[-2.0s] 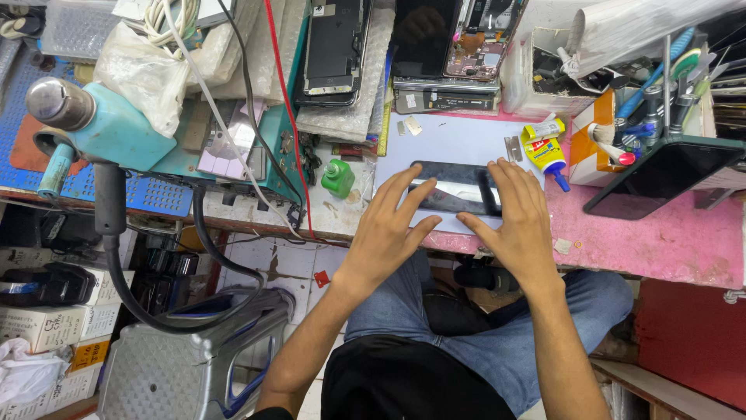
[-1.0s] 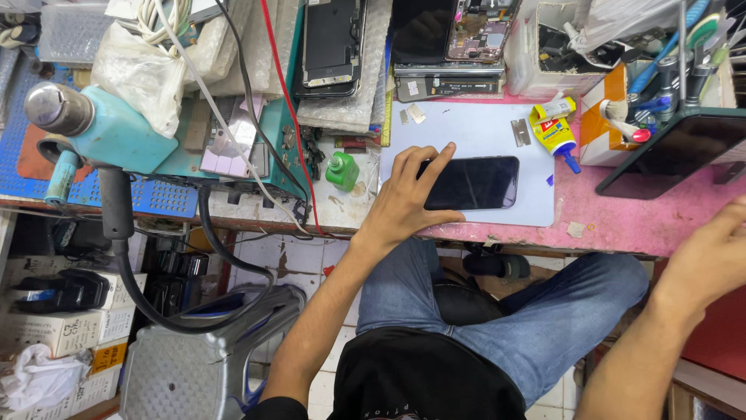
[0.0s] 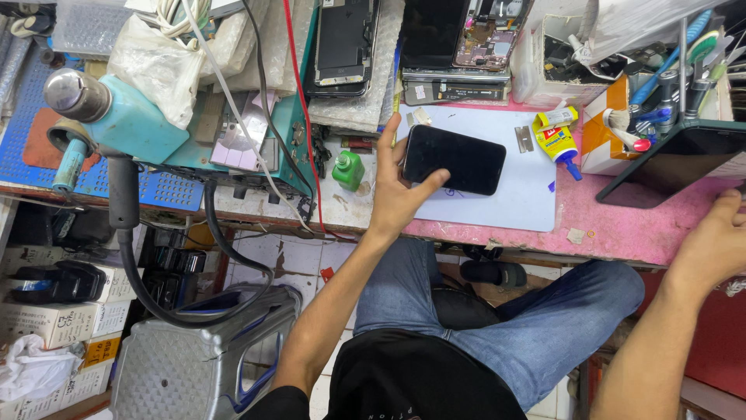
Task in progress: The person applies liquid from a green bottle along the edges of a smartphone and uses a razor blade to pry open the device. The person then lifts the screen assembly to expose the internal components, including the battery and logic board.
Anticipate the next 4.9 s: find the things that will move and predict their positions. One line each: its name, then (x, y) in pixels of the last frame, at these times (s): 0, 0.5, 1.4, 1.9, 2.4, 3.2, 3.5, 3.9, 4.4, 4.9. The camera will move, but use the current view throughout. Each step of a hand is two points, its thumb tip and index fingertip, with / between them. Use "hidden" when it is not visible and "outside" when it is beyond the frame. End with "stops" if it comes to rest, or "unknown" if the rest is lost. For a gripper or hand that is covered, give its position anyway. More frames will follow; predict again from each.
black smartphone: (455, 161) (463, 195) (466, 212) (463, 217) (463, 220) (465, 214) (453, 217) (454, 194) stops
green squeeze bottle: (347, 170) (347, 170) (347, 170) (347, 170) (347, 170) (347, 170) (347, 170) (347, 170) (349, 174) (490, 191)
silver razor blade: hidden hidden (476, 162) (470, 164) (468, 168) (469, 166) hidden hidden hidden (443, 141)
left hand: (444, 174)/(398, 117) (471, 157)/(471, 150) (485, 182)/(484, 172) (483, 185)/(481, 174) (482, 187)/(478, 170) (479, 182)/(475, 170) (476, 183)/(471, 163) (456, 160)/(433, 147) (457, 161)/(441, 140) (446, 151)/(443, 132)
right hand: (724, 208)/(709, 229) (745, 246)/(711, 262) (489, 168)/(486, 158) (480, 172)/(478, 160) (478, 179)/(475, 167) (472, 174)/(469, 159) (434, 198)/(440, 173) (343, 185)/(359, 143) (346, 193)/(356, 152) (491, 204)/(509, 157)

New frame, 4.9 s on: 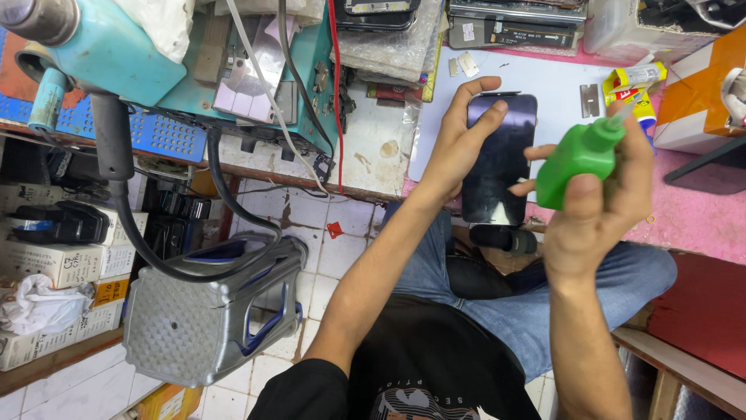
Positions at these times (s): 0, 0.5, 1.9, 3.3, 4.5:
black smartphone: (499, 160) (499, 161) (499, 161) (479, 325) (505, 201)
green squeeze bottle: (577, 161) (586, 157) (604, 158) (658, 164) (658, 164)
silver razor blade: (499, 93) (503, 95) (504, 95) (493, 253) (537, 135)
left hand: (502, 106)/(500, 82) (503, 112)/(504, 89) (504, 114)/(506, 91) (467, 245)/(506, 268) (493, 141)/(535, 139)
right hand: (585, 178)/(607, 117) (571, 165)/(604, 132) (590, 169)/(617, 144) (507, 264)/(511, 245) (544, 137)/(545, 132)

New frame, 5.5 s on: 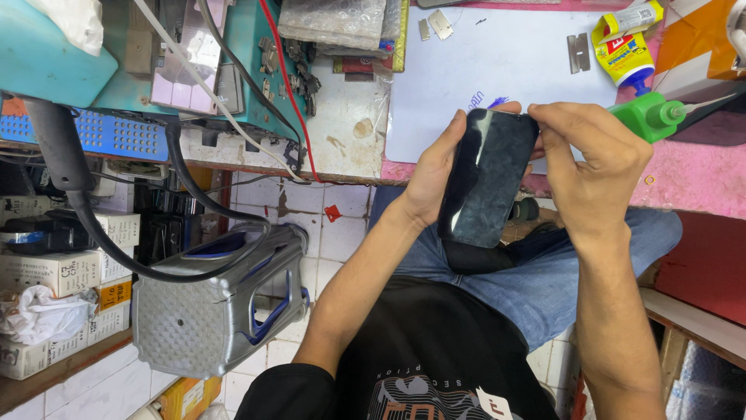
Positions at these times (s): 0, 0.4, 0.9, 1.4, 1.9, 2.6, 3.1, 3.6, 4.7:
black smartphone: (488, 178) (488, 180) (486, 180) (487, 175) (488, 170) (487, 168) (488, 172) (490, 172) (495, 161)
silver razor blade: (527, 113) (529, 113) (530, 110) (531, 110) (538, 124) (530, 121) (529, 126) (529, 131) (537, 75)
left hand: (459, 108)/(519, 111) (460, 110)/(518, 114) (458, 112)/(516, 113) (450, 113)/(510, 105) (439, 113)/(501, 103) (441, 112)/(502, 96) (489, 132)/(503, 100) (500, 140)/(501, 102) (507, 126)/(496, 106)
right hand: (545, 119)/(539, 104) (546, 119)/(538, 100) (541, 116)/(535, 101) (539, 118)/(546, 104) (537, 134)/(541, 128) (524, 132)/(528, 138) (519, 132)/(529, 135) (522, 151)/(528, 151) (542, 122)/(548, 107)

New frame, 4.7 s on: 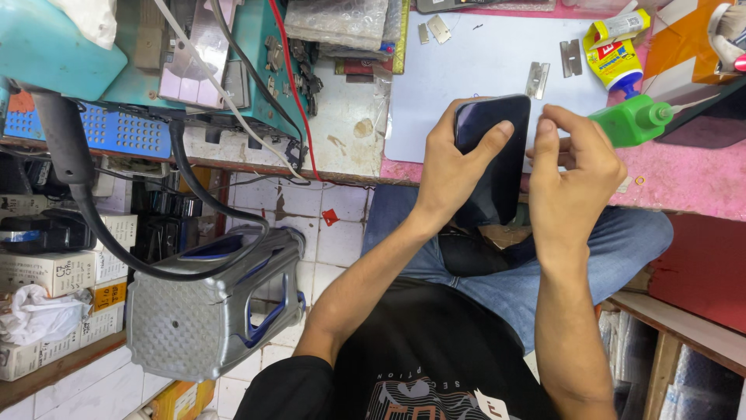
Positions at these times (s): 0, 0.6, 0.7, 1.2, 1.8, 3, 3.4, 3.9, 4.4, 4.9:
black smartphone: (494, 161) (488, 155) (491, 156) (474, 134) (480, 134) (475, 131) (478, 132) (478, 132) (477, 136) (473, 136)
green squeeze bottle: (629, 121) (629, 121) (629, 121) (629, 121) (629, 121) (629, 121) (629, 121) (629, 121) (606, 125) (503, 123)
silver razor blade: (537, 79) (537, 79) (537, 79) (537, 79) (538, 76) (437, 91) (437, 95) (450, 95) stops
left hand: (507, 126)/(496, 108) (497, 119)/(488, 110) (488, 120)/(482, 114) (447, 104)/(447, 102) (472, 170)/(441, 75) (451, 173)/(406, 64) stops
right hand: (541, 123)/(547, 108) (514, 122)/(512, 113) (509, 123)/(506, 111) (525, 92)/(534, 81) (531, 97)/(557, 90) (446, 94)/(441, 86) (441, 97)/(438, 88) (624, 160)/(694, 163) (599, 151)/(661, 133) (515, 137)/(507, 112)

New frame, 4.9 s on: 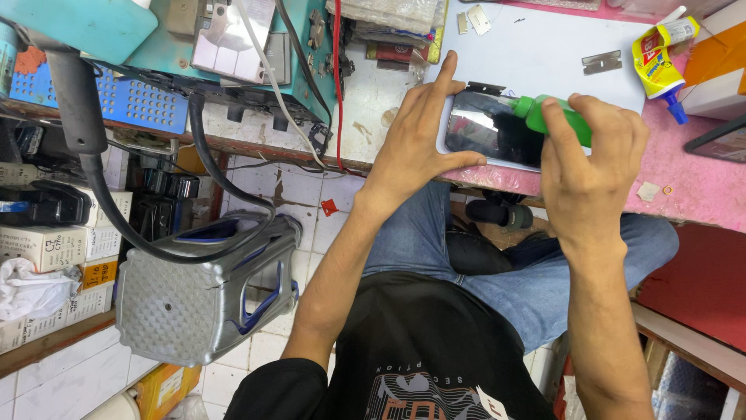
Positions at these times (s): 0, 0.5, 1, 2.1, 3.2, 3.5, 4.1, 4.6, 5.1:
black smartphone: (511, 131) (511, 130) (517, 131) (526, 125) stops
green squeeze bottle: (557, 119) (550, 117) (624, 125) (734, 144) stops
left hand: (484, 168)/(449, 53) (484, 168)/(452, 54) (484, 168)/(451, 55) (488, 162)/(455, 38) (488, 163)/(454, 42) (487, 168)/(459, 45) (489, 161)/(476, 50) stops
right hand: (553, 135)/(553, 109) (550, 132)/(541, 104) (616, 152)/(639, 126) (696, 193)/outside (494, 76)/(490, 70) (497, 79)/(491, 75) (505, 82)/(504, 72) (506, 81)/(500, 73) (503, 81)/(502, 79)

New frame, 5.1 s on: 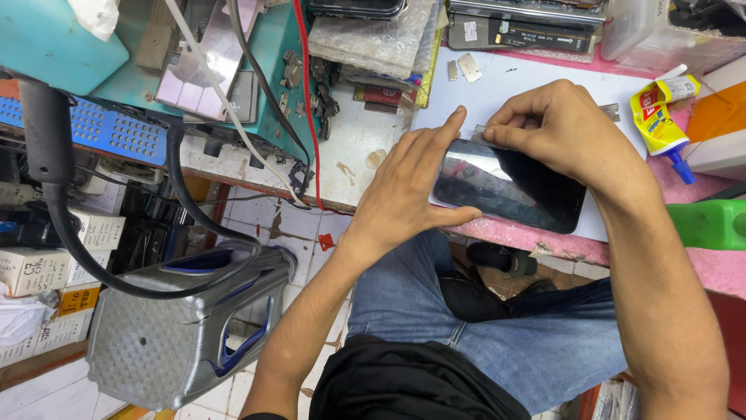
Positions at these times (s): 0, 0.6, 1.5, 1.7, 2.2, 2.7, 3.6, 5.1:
black smartphone: (509, 187) (509, 185) (506, 174) (504, 174) (501, 176) (501, 178) (503, 177) (494, 171)
silver razor blade: (481, 133) (494, 137) (501, 125) (505, 129) (501, 134) (508, 142) (510, 134) (514, 132)
left hand: (479, 219)/(458, 108) (476, 219)/(464, 110) (468, 208)/(462, 80) (467, 208)/(454, 81) (465, 211)/(454, 82) (465, 212)/(453, 84) (465, 212)/(458, 84) (463, 203)/(471, 108)
right hand: (492, 135)/(491, 132) (509, 141)/(505, 136) (509, 125)/(503, 114) (514, 131)/(508, 121) (514, 136)/(510, 127) (521, 146)/(515, 137) (524, 135)/(519, 126) (528, 136)/(522, 127)

